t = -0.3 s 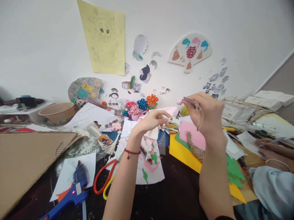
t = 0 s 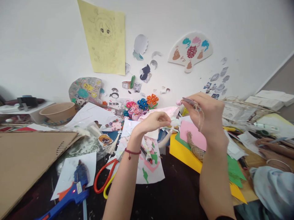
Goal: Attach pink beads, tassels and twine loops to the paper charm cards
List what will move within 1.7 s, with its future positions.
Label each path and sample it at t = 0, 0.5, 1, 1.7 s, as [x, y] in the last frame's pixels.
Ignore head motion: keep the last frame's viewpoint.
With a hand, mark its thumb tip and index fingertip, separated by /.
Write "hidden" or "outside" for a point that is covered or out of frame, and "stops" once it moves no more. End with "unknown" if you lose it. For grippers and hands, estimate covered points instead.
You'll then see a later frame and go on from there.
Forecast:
paper charm card with pink bead, tassel and twine loop: [190, 102] [191, 104] [188, 106] [186, 108]
left hand: [171, 124]/[171, 124] [166, 117]/[168, 119] [140, 105]/[143, 108] [125, 123]/[126, 125]
right hand: [183, 102]/[181, 104] [184, 103]/[182, 106] [181, 106]/[182, 108] [179, 108]/[180, 110]

